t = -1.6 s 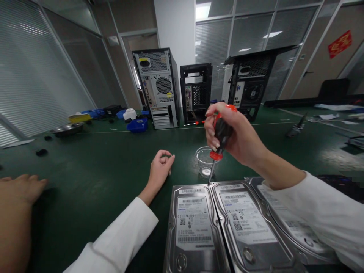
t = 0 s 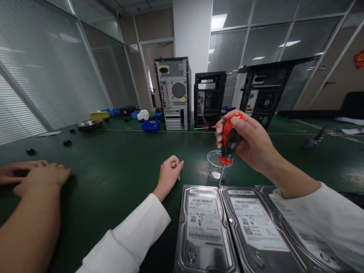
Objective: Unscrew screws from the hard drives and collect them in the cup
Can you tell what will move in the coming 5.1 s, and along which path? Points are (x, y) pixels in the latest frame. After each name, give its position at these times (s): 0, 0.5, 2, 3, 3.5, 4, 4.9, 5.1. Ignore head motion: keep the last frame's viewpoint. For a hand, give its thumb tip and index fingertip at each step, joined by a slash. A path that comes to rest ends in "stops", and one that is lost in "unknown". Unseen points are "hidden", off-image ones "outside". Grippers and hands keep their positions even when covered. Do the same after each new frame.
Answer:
right hand: (232, 120)/(226, 122) (236, 115)/(224, 121) (235, 110)/(218, 123) (242, 109)/(232, 120) (228, 128)/(231, 126) (229, 120)/(220, 123) (241, 111)/(222, 120) (231, 123)/(226, 126)

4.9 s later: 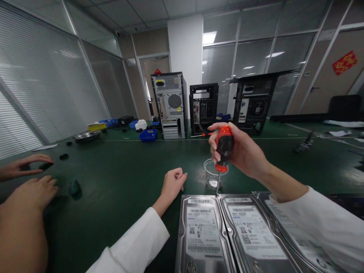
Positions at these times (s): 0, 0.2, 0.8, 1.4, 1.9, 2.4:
right hand: (230, 125)/(215, 133) (222, 136)/(219, 138) (221, 134)/(219, 135) (223, 129)/(212, 133) (227, 127)/(213, 133) (235, 123)/(221, 131)

